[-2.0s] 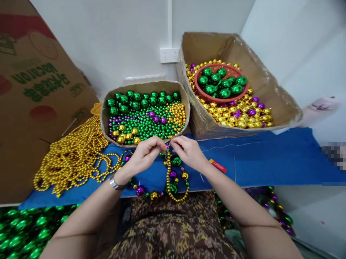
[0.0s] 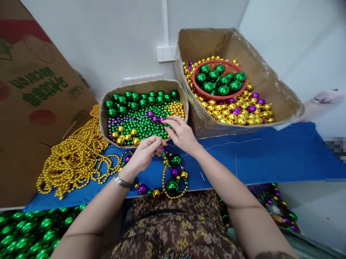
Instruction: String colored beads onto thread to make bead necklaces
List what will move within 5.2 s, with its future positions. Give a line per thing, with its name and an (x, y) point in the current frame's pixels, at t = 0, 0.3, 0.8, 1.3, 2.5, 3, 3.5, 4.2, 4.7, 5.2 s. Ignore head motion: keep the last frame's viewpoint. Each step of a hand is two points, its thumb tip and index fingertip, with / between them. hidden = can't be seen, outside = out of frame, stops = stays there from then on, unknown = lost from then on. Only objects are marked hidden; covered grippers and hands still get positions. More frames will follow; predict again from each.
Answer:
pink thread snips: hidden (212, 169) (212, 169) (212, 169) hidden hidden hidden (217, 172) (204, 160) (183, 154)
left hand: (163, 139)/(166, 145) (162, 139)/(164, 145) (162, 139)/(164, 144) (164, 141)/(164, 148) (154, 148)/(152, 157) (162, 137)/(166, 143) (169, 141)/(175, 138) (175, 157)/(179, 150) (176, 159)/(179, 146) (175, 161)/(180, 148)
right hand: (166, 128)/(162, 126) (165, 148)/(162, 147) (167, 152)/(164, 151) (163, 148)/(160, 149) (185, 134)/(187, 141) (167, 147)/(168, 150) (170, 136)/(170, 142) (208, 158)/(210, 157) (202, 156)/(196, 155) (182, 155)/(180, 158)

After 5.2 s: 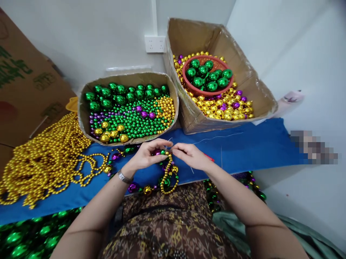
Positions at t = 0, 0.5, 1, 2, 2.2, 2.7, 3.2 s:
red lighter: (210, 159) (207, 156) (190, 152) (172, 142) (171, 141) (176, 140) (182, 140)
pink thread snips: (174, 150) (194, 164) stops
left hand: (166, 157)/(171, 144) (163, 154)/(166, 139) (165, 155)/(167, 137) (165, 154)/(166, 136) (166, 152)/(166, 134) (166, 152)/(165, 132) (167, 149)/(166, 132)
right hand: (173, 151)/(171, 155) (194, 160)/(195, 155) (186, 154)/(184, 150) (167, 142)/(170, 147) (166, 141)/(170, 146) (166, 140)/(170, 145) (172, 147)/(173, 139)

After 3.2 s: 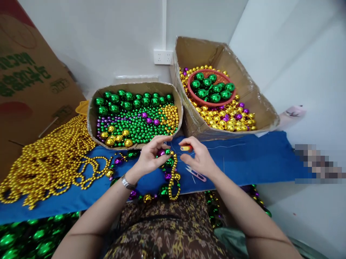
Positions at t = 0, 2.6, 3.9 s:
green, purple and gold bead necklace: (167, 177) outside hidden
red lighter: (187, 148) (344, 258) (205, 168)
white thread: (221, 147) (226, 160) (204, 154)
left hand: (171, 156)/(171, 140) (189, 139)/(191, 138) (139, 162)/(138, 160)
right hand: (176, 155)/(177, 147) (323, 244)/(328, 247) (173, 159)/(172, 162)

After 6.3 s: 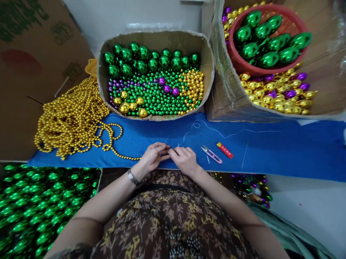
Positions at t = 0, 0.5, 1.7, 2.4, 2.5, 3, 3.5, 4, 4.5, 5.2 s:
short gold bead strand: (123, 157) (123, 156) (130, 141) (129, 143) (130, 143) (131, 142) (132, 143) (141, 144) (179, 156) (178, 159)
long gold bead string: (73, 120) (74, 119) (70, 118) (71, 118) (70, 118) (71, 117) (65, 119) (63, 121) (94, 120) (83, 121)
white thread: (223, 137) (224, 136) (231, 135) (231, 136) (231, 136) (232, 135) (233, 136) (230, 137) (225, 134) (225, 136)
left hand: (166, 145)/(164, 146) (167, 144)/(163, 145) (178, 145)/(178, 142) (177, 144)/(173, 148) (178, 146)/(175, 151) (177, 143)/(177, 145) (176, 140)/(176, 143) (170, 145)/(171, 145) (143, 158)/(144, 156) (142, 157)/(143, 157)
right hand: (172, 150)/(172, 151) (170, 158)/(169, 156) (177, 145)/(172, 138) (180, 143)/(178, 142) (177, 142)/(176, 143) (178, 142)/(176, 141) (197, 127)/(197, 129) (183, 142)/(177, 141) (217, 155)/(217, 158) (211, 158)/(213, 161)

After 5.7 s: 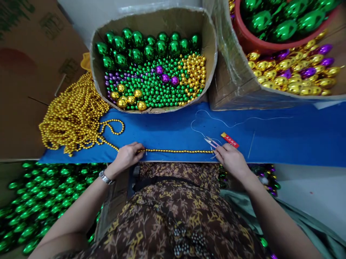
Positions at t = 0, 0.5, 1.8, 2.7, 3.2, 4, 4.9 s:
pink thread snips: (213, 143) (213, 143) (193, 133) (179, 170) (244, 132) (201, 140) (212, 143)
short gold bead strand: (178, 151) (189, 122) (273, 114) (234, 122) (209, 126) stops
white thread: (227, 125) (245, 122) (231, 126) (196, 142) (192, 148) (181, 142) (263, 112)
left hand: (143, 150)/(144, 151) (156, 134)/(154, 137) (146, 125)/(142, 130) (195, 129)/(203, 132) (186, 137)/(185, 140) (178, 128)/(179, 131) (184, 132)/(182, 134)
right hand: (214, 150)/(216, 152) (161, 139)/(156, 127) (190, 135)/(191, 131) (167, 173)/(170, 167) (229, 131)/(229, 123) (191, 143)/(192, 138) (204, 144)/(204, 138)

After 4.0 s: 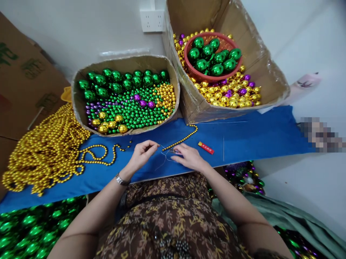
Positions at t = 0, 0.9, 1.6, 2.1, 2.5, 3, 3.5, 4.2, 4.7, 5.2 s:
pink thread snips: (176, 152) (186, 153) (190, 156) stops
short gold bead strand: (185, 137) (186, 137) (187, 137) (186, 137) (187, 137) (187, 137) (187, 136) (188, 135) (199, 120) (231, 132)
white thread: (164, 157) (220, 123) (222, 121) (222, 122) (222, 122) (222, 122) (222, 122) (222, 122) (184, 132) (183, 145)
long thin needle: (223, 148) (223, 148) (225, 141) (206, 135) (175, 149) (175, 149) (173, 150) (222, 107) (308, 32) hidden
left hand: (158, 145)/(159, 147) (163, 147)/(162, 150) (165, 147)/(165, 149) (166, 148)/(166, 149) (166, 148)/(166, 148) (166, 149)/(167, 148) (166, 149)/(167, 148) (165, 143)/(164, 144) (165, 144)/(167, 146) (151, 129)/(153, 128)
right hand: (172, 157)/(174, 151) (185, 155)/(185, 150) (229, 148)/(228, 145) (208, 143)/(204, 139) (181, 153)/(176, 151) (180, 154)/(175, 152) (178, 154)/(174, 153) (171, 153)/(164, 149) (265, 52)/(256, 65) (188, 110)/(178, 110)

